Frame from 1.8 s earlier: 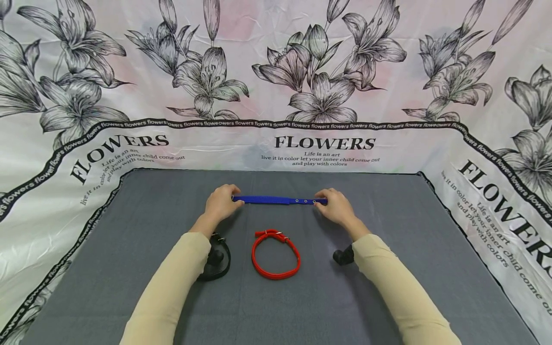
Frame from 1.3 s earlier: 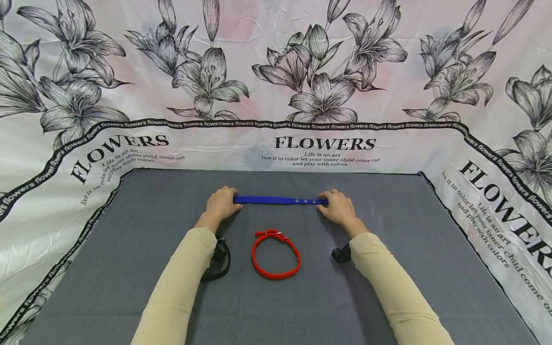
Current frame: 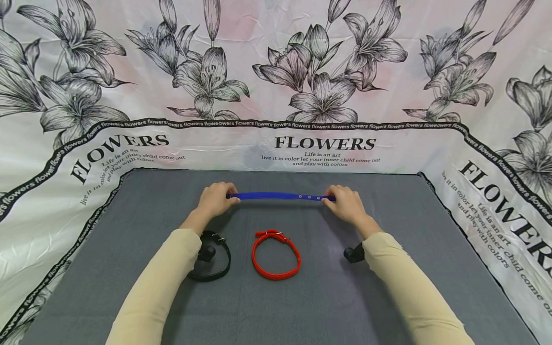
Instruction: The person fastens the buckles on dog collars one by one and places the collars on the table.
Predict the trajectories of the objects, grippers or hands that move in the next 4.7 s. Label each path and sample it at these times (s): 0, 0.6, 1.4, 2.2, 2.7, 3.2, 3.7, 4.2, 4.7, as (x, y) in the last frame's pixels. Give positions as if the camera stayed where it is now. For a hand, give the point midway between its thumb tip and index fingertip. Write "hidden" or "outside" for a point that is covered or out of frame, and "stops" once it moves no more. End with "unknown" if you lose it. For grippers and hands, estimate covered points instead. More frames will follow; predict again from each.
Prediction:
blue dog collar: (278, 196) (278, 189) (277, 197) (276, 201) (277, 211) (277, 222) (276, 228) (276, 237) (277, 247)
left hand: (243, 197) (241, 193) (231, 199) (226, 187) (231, 184) (238, 180) (242, 175) (252, 179) (264, 188)
right hand: (329, 199) (332, 193) (333, 198) (327, 195) (328, 183) (330, 178) (317, 182) (310, 184) (300, 195)

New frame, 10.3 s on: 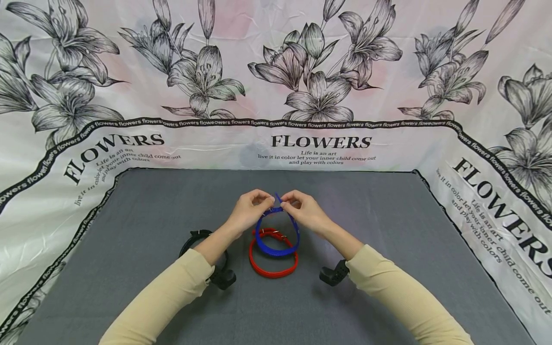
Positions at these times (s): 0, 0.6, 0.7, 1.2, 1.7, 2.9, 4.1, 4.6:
left hand: (278, 199) (278, 203) (278, 203) (279, 204) (278, 201) (274, 199) (272, 196) (265, 192)

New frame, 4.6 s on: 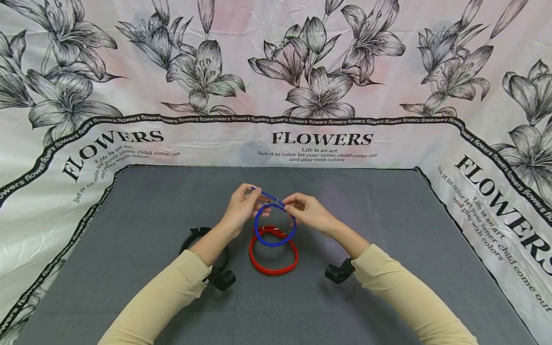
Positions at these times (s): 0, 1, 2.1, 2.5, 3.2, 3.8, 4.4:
left hand: (266, 189) (270, 192) (278, 198) (281, 202) stops

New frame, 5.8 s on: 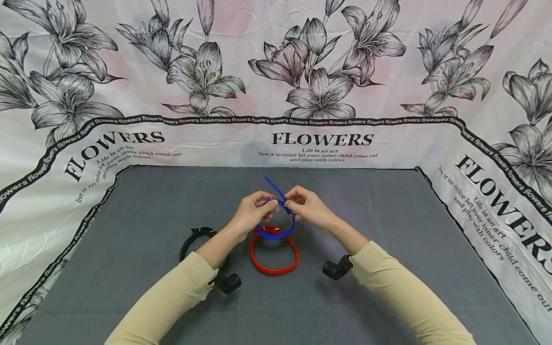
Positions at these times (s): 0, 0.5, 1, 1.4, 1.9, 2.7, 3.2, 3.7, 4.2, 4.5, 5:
blue dog collar: (274, 237) (274, 237) (278, 241) (279, 245) (276, 245) (270, 249) stops
left hand: (281, 200) (281, 199) (286, 204) (288, 208) (285, 206) (284, 208) (285, 209) (284, 212) (283, 208) (283, 210) (286, 211)
right hand: (289, 201) (288, 200) (288, 194) (285, 190) (289, 190) (291, 207) (292, 210) (288, 210) (290, 204) (290, 207) (287, 212)

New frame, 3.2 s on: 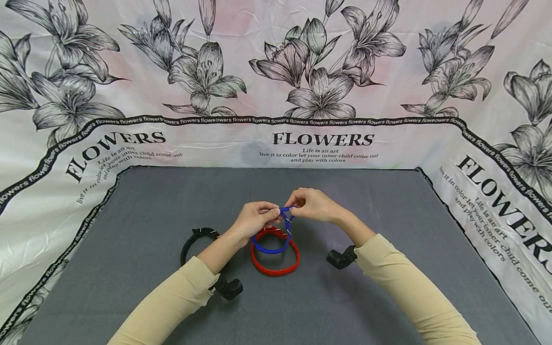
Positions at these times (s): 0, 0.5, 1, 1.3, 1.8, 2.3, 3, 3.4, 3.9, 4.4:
blue dog collar: (271, 251) (271, 251) (272, 248) (271, 250) (274, 251) (274, 251) (274, 243) (278, 241) (291, 240) (313, 249)
left hand: (285, 209) (284, 212) (283, 208) (284, 210) (287, 211) (285, 211) (280, 203) (280, 202) (287, 204) (305, 217)
right hand: (293, 210) (288, 210) (290, 204) (290, 207) (287, 212) (288, 212) (287, 213) (292, 211) (301, 208) (320, 216)

